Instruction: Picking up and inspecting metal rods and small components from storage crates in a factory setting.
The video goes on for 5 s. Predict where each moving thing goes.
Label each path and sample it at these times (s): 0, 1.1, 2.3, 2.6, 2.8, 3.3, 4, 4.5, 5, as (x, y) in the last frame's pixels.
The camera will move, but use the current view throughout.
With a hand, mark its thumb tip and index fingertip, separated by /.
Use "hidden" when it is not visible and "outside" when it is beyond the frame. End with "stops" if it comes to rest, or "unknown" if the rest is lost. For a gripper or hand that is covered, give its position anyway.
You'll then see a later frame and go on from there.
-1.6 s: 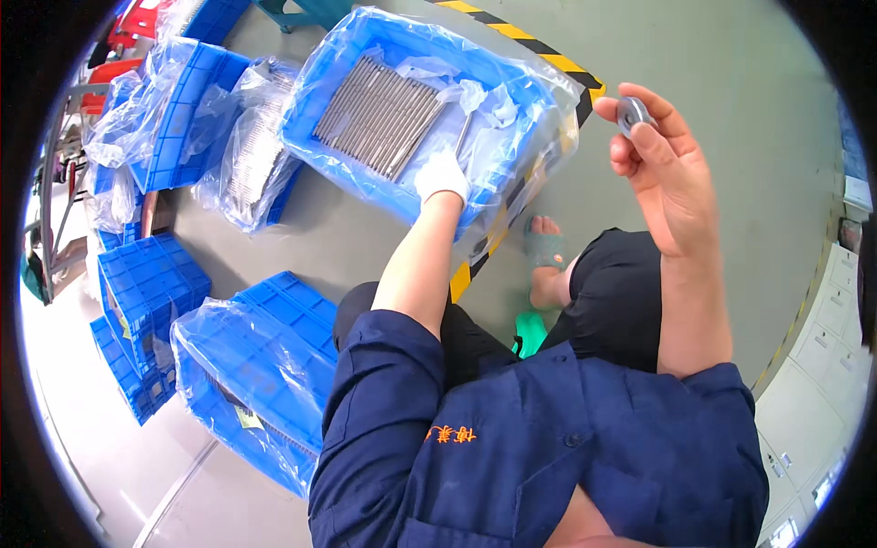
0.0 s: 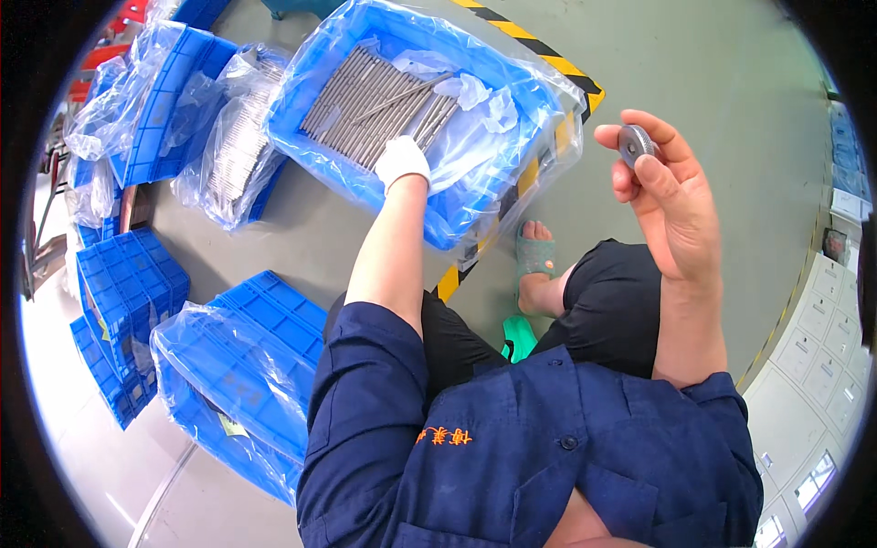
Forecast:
small round metal ring gauge: (636, 147) hidden hidden hidden hidden hidden (403, 288) (384, 270) (362, 248)
bunch of steel rods: (428, 129) (349, 395) (430, 463) (391, 461) (414, 450) (411, 460) (427, 432) (420, 462) (278, 403)
left hand: (406, 144)/(403, 146) (378, 364)/(392, 341) (467, 446)/(480, 409) (429, 407)/(445, 384) (421, 379)/(437, 368) (430, 414)/(441, 392) (468, 399)/(485, 387) (450, 421)/(475, 414) (330, 364)/(356, 351)
right hand: (645, 158)/(625, 116) (359, 281)/(339, 256) (429, 403)/(416, 382) (439, 443)/(443, 431) (439, 452)/(419, 454) (399, 363)/(379, 339) (355, 280)/(350, 292) (367, 351)/(378, 354) (390, 264)/(345, 251)

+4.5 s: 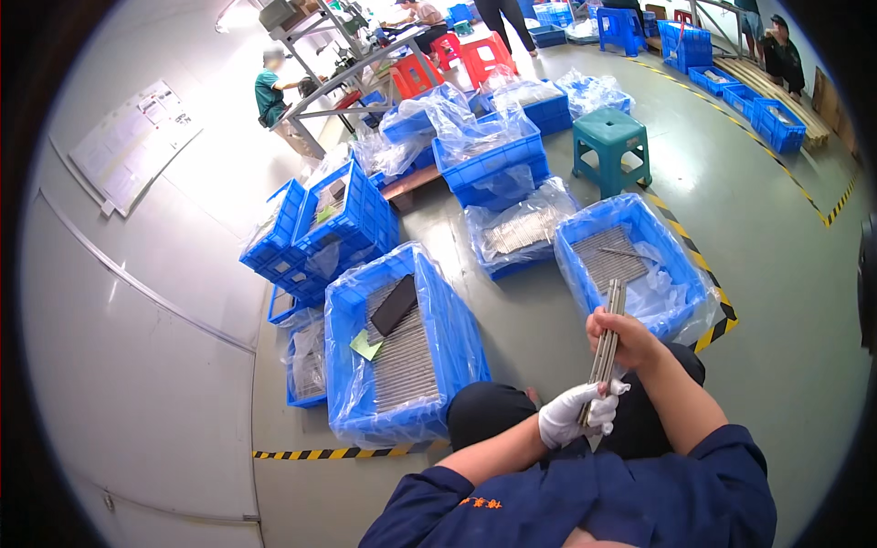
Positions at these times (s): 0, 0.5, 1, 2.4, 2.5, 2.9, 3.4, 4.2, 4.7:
small round metal ring gauge: (613, 303) (615, 284) (616, 264) (632, 279) (632, 281) (631, 286) (630, 287) (629, 288) (626, 278)
bunch of steel rods: (604, 356) (565, 290) (560, 307) (563, 323) (563, 324) (563, 325) (564, 325) (573, 331) (587, 345)
left hand: (608, 381)/(619, 389) (572, 314)/(579, 326) (565, 329)/(569, 328) (563, 336)/(558, 344) (563, 335)/(557, 346) (560, 340)/(561, 347) (562, 341)/(562, 344) (564, 350)/(567, 349) (568, 348)/(573, 360)
right hand: (597, 316)/(596, 326) (613, 308)/(596, 291) (619, 270)/(607, 255) (634, 285)/(624, 271) (635, 288)/(625, 272) (631, 297)/(625, 276) (626, 300)/(620, 278) (627, 300)/(621, 280) (629, 277)/(623, 269)

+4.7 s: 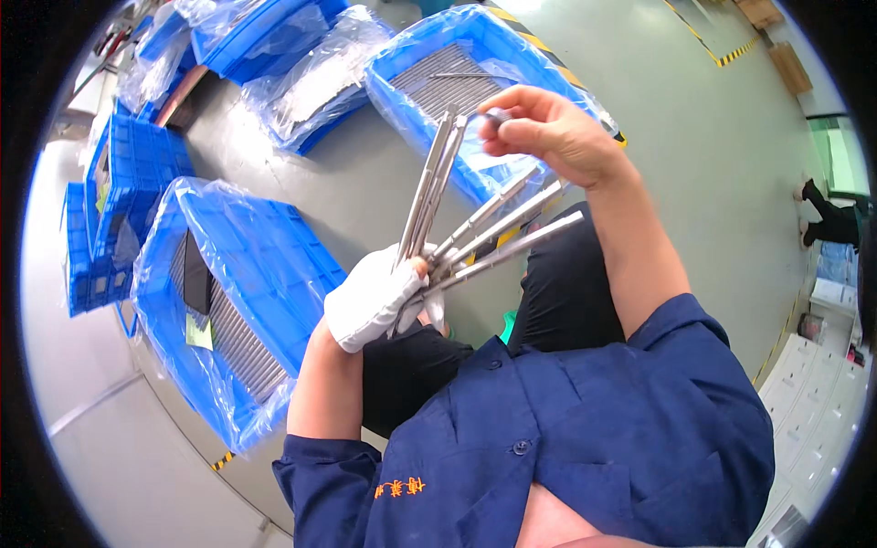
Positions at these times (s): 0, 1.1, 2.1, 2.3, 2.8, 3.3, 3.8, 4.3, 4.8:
small round metal ring gauge: (499, 121) (512, 129) hidden hidden hidden (490, 159) (495, 133) (502, 98) (533, 109)
bunch of steel rods: (455, 238) (477, 253) (385, 219) (439, 254) (471, 155) (408, 187) (406, 193) (411, 194) (399, 219)
left hand: (428, 260)/(441, 261) (457, 282)/(452, 296) (419, 231)/(429, 235) (444, 263)/(457, 279) (404, 184)/(432, 175) (426, 221)/(442, 237) (426, 227)/(437, 230) (430, 231)/(433, 220) (408, 263)/(408, 274)
right hand: (508, 121)/(489, 104) (519, 141)/(491, 120) (452, 177)/(430, 156) (429, 256)/(423, 246) (431, 164)/(443, 176) (469, 131)/(455, 130) (487, 124)/(462, 102) (501, 109)/(480, 81) (539, 122)/(515, 92)

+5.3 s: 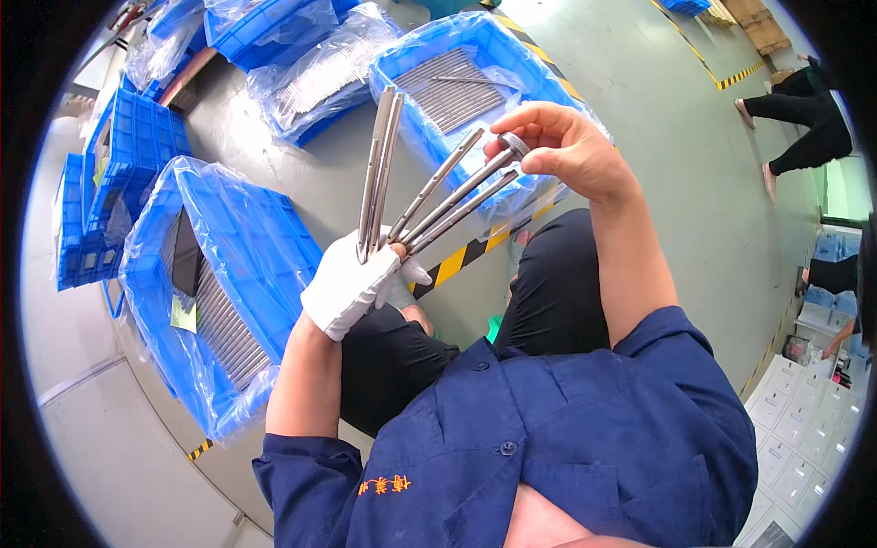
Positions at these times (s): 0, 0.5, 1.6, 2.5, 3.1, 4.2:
small round metal ring gauge: (517, 145) (506, 153) (485, 130) (505, 141) (561, 76) (549, 85)
bunch of steel rods: (403, 212) (403, 214) (448, 251) (464, 258) (490, 236) (235, 277)
left hand: (405, 247)/(406, 252) (403, 251)/(405, 254) (425, 272)/(443, 286) (445, 282)/(443, 308) (475, 274)/(475, 276) (231, 306)/(214, 283)
right hand: (520, 165)/(495, 127) (511, 174)/(492, 136) (497, 132)/(468, 122) (521, 151)/(483, 132) (569, 77)/(541, 67) (552, 79)/(539, 78)

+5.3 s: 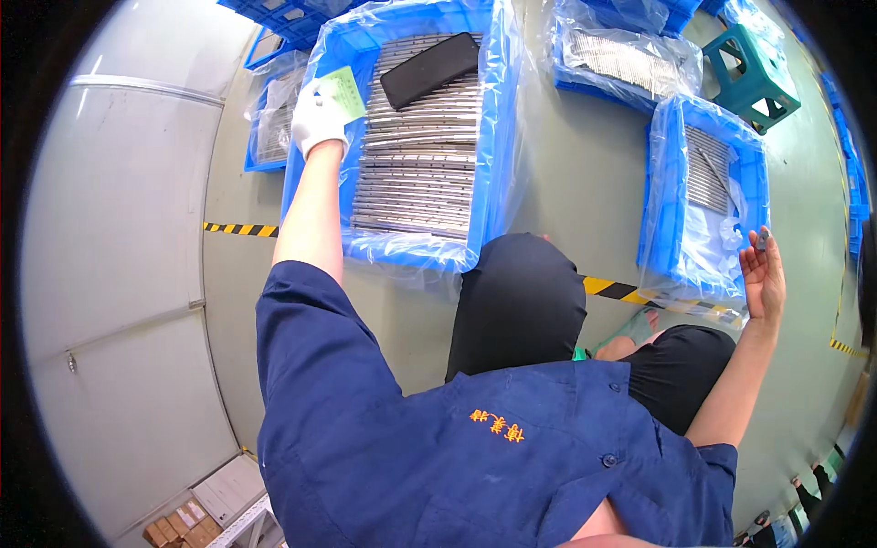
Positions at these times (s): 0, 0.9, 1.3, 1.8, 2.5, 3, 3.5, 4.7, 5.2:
small round metal ring gauge: (762, 242) (755, 239) (754, 239) (751, 238) (746, 226) (689, 264) (730, 302) hidden (742, 298)
light green paper note: (343, 95) (355, 73) stops
left hand: (327, 90)/(321, 85) (373, 142)/(379, 104) (395, 152)/(393, 113) (401, 134)/(386, 101) (422, 129)/(431, 111) (608, 50)/(613, 33) (679, 205)/(687, 186) (670, 198)/(667, 183) (686, 201)/(679, 194)

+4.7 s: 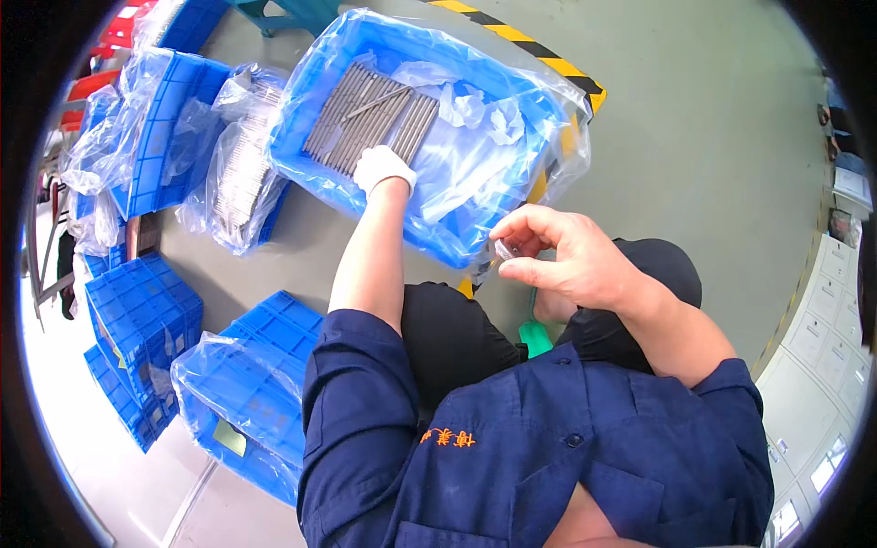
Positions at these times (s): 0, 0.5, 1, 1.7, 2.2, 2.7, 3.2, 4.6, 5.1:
small round metal ring gauge: hidden (500, 251) (441, 295) (395, 292) hidden hidden hidden hidden hidden
bunch of steel rods: (408, 134) (420, 133) (315, 216) (323, 398) (321, 388) (329, 371) (391, 423) (489, 407) (486, 403)
left hand: (399, 168)/(383, 161) (403, 157)/(396, 156) (339, 238)/(350, 218) (361, 416)/(354, 374) (358, 407)/(358, 375) (369, 412)/(367, 363) (417, 450)/(440, 416) (523, 436)/(533, 406) (512, 417)/(524, 396)

